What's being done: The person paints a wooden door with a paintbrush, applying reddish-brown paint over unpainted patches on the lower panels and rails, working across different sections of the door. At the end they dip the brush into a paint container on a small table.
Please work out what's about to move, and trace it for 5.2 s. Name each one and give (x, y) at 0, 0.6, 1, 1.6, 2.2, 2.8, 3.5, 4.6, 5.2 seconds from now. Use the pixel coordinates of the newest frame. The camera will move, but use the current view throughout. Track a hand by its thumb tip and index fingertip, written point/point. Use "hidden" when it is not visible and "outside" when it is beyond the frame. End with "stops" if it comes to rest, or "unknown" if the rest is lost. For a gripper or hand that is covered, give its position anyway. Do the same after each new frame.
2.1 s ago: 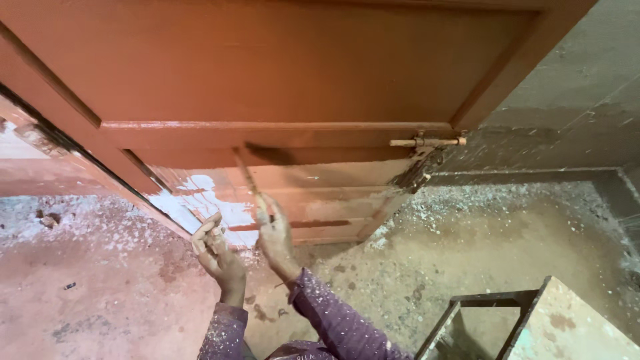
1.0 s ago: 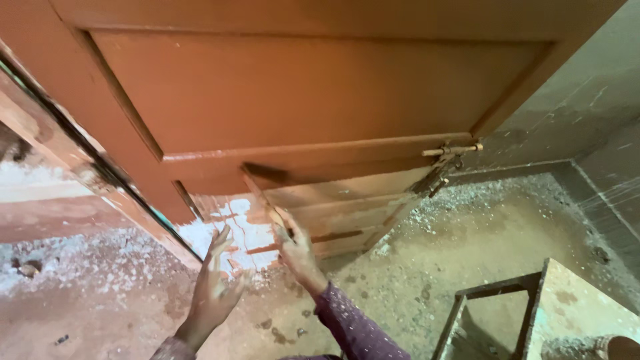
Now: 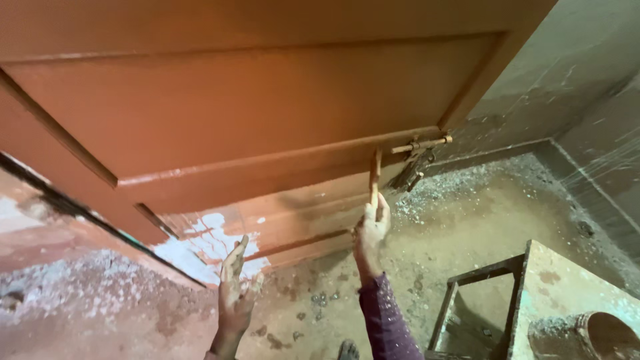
wooden-handled paintbrush: (375, 183) (336, 188) (357, 179) (184, 218) (206, 214) (235, 209) (337, 187) (505, 99) (491, 115)
left hand: (259, 275)/(242, 242) (287, 263)/(268, 238) (252, 282)/(229, 257) (116, 308)/(93, 275) (97, 326)/(81, 297) (180, 303)/(164, 276) (276, 270)/(253, 240) (367, 245)/(347, 211) (360, 252)/(342, 218)
right hand: (362, 202)/(365, 193) (341, 211)/(343, 198) (352, 208)/(356, 196) (186, 248)/(197, 225) (203, 239)/(213, 224) (247, 233)/(246, 215) (346, 200)/(344, 191) (514, 116)/(507, 100) (502, 131)/(492, 119)

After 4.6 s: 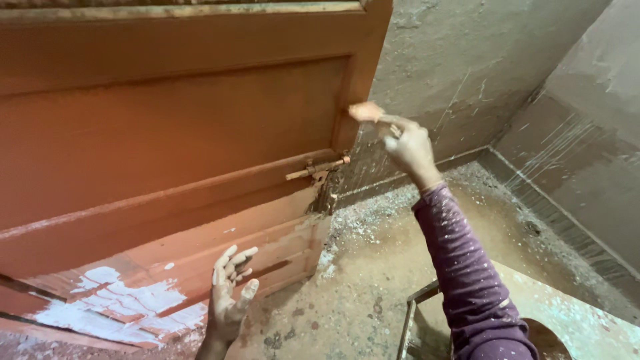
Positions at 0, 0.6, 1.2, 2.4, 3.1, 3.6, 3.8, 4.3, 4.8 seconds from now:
wooden-handled paintbrush: (380, 118) (377, 133) (388, 102) (354, 125) (325, 57) (233, 70) (14, 86) (1, 78) outside
left hand: (254, 283)/(235, 248) (249, 291)/(231, 256) (244, 298)/(225, 266) (196, 326)/(178, 295) (156, 347)/(143, 314) (133, 354)/(121, 318) outside/(117, 322) outside/(84, 328) outside
right hand: (390, 133)/(383, 119) (388, 148)/(380, 137) (401, 110)/(396, 106) (365, 135)/(363, 128) (313, 60)/(317, 55) (220, 79)/(216, 62) (47, 119)/(29, 104) (46, 121)/(37, 108) outside

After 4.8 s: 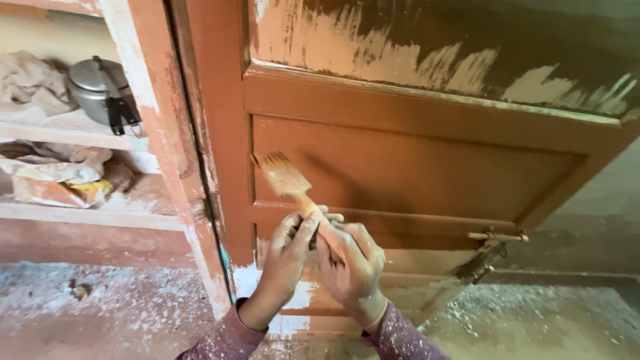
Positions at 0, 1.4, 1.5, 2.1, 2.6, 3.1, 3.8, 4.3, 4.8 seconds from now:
wooden-handled paintbrush: (303, 202) (273, 113) (268, 114) (285, 93) (307, 114) (319, 112) (349, 126) (399, 81) (376, 111)
left hand: (312, 215)/(326, 210) (219, 106)/(208, 82) (221, 101)/(207, 67) (253, 126)/(236, 66) (269, 161)/(245, 91) (285, 185)/(267, 117) (305, 198)/(291, 131) (320, 204)/(305, 139) (317, 211)/(306, 150)
right hand: (321, 230)/(324, 223) (283, 138)/(264, 101) (277, 134)/(259, 102) (291, 104)/(274, 88) (309, 125)/(292, 104) (320, 116)/(313, 112) (347, 130)/(343, 118) (380, 83)/(392, 76) (372, 99)/(387, 110)

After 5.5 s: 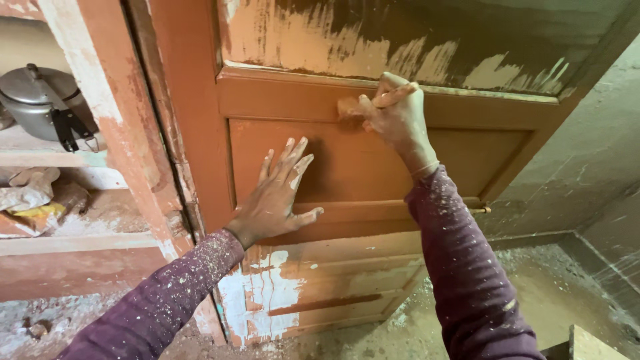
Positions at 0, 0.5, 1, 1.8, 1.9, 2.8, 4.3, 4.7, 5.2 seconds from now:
wooden-handled paintbrush: (375, 102) (398, 84) (406, 78) (415, 116) (424, 117) (444, 123) (492, 107) (494, 101) (500, 92)
left hand: (321, 213)/(310, 155) (341, 215)/(329, 160) (351, 210)/(336, 155) (363, 164)/(360, 111) (362, 154)/(361, 100) (376, 115)/(392, 85) (403, 135)/(427, 86) (412, 132)/(431, 75) (408, 137)/(423, 79)
right hand: (369, 88)/(381, 99) (391, 70)/(409, 84) (391, 72)/(403, 82) (407, 104)/(427, 109) (412, 104)/(433, 113) (433, 116)/(450, 123) (484, 97)/(497, 106) (482, 86)/(497, 95) (488, 81)/(504, 89)

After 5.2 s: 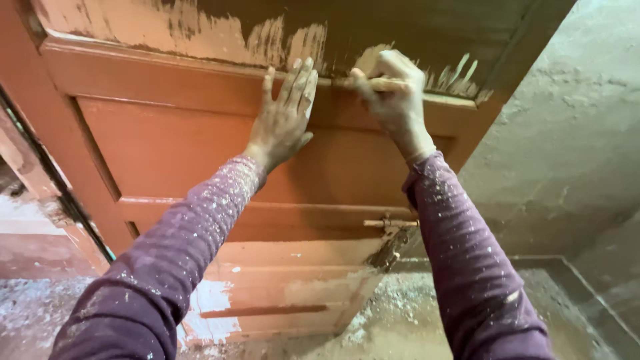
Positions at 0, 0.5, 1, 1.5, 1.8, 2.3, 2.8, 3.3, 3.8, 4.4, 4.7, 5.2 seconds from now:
wooden-handled paintbrush: (372, 85) (399, 84) (407, 103) (406, 100) (421, 106) (442, 104) (453, 100) (465, 100) (493, 102) (485, 114) (485, 120) (504, 110)
left hand: (312, 136)/(312, 70) (323, 138)/(329, 73) (330, 143)/(341, 82) (352, 136)/(362, 75) (358, 139)/(370, 77) (378, 147)/(391, 82) (384, 145)/(397, 78) (393, 146)/(408, 82) (400, 153)/(415, 93) (408, 155)/(425, 95) (409, 159)/(426, 100) (411, 152)/(425, 91)
right hand: (356, 71)/(376, 82) (379, 72)/(395, 87) (383, 97)/(397, 108) (393, 88)/(410, 95) (409, 94)/(428, 103) (434, 84)/(452, 97) (442, 87)/(457, 100) (453, 95)/(468, 102) (477, 90)/(487, 103) (475, 102)/(490, 113) (473, 111)/(486, 121) (498, 100)/(510, 110)

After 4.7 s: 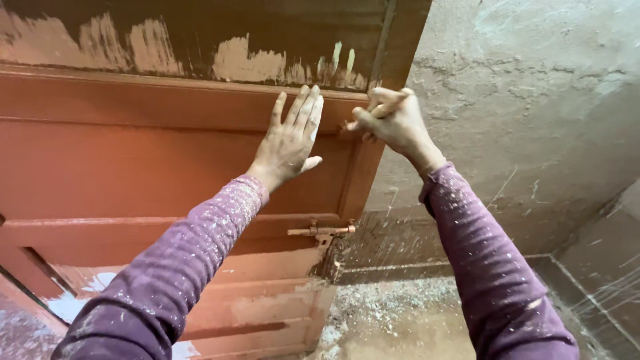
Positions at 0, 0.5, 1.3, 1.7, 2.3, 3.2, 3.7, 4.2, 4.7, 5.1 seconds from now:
wooden-handled paintbrush: (374, 113) (388, 101) (288, 273) (213, 325) (110, 348) (145, 327) (87, 295) (74, 293) (117, 290) (93, 294)
left hand: (319, 162)/(318, 97) (318, 154)/(314, 87) (267, 273)/(249, 262) (226, 358)/outside outside (95, 351)/(108, 356) (28, 334)/(43, 332) (18, 326)/(36, 320) (7, 333)/(26, 326) (7, 332)/(26, 325)
right hand: (361, 105)/(375, 114) (380, 91)/(394, 100) (278, 270)/(280, 267) (213, 325)/(210, 315) (99, 351)/outside outside/(147, 338) (84, 318)/(96, 297) (56, 316)/(77, 296) (98, 316)/(124, 299) (86, 315)/(107, 299)

